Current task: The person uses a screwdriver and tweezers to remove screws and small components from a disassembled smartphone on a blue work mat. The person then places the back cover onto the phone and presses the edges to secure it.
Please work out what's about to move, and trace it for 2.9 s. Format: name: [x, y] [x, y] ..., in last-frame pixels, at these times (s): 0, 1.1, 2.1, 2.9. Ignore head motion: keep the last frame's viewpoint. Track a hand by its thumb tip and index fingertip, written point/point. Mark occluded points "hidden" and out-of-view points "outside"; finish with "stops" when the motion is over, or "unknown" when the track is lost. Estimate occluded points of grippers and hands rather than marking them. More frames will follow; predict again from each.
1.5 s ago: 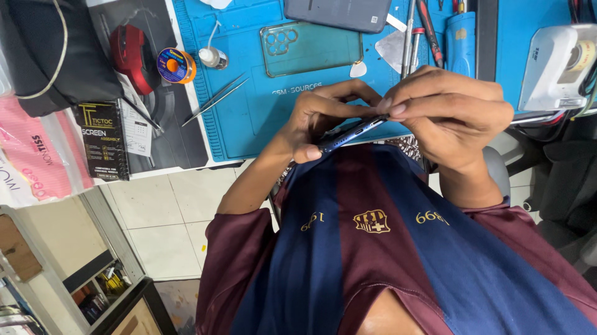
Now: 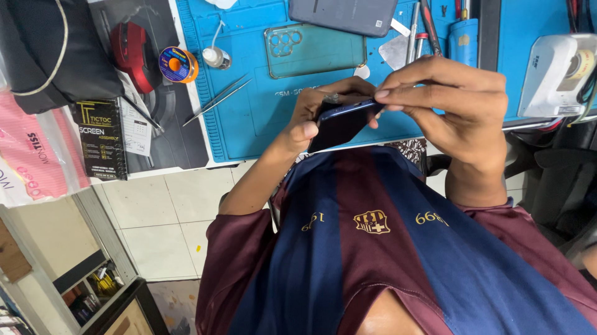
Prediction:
dark blue smartphone: [344, 121] [348, 108] [346, 54] [303, 63]
left hand: [308, 128]/[372, 109] [321, 87]/[377, 77] [259, 73]/[323, 34] [254, 62]/[324, 47]
right hand: [390, 96]/[383, 92] [387, 57]/[388, 59] [408, 44]/[405, 37] [345, 108]/[354, 98]

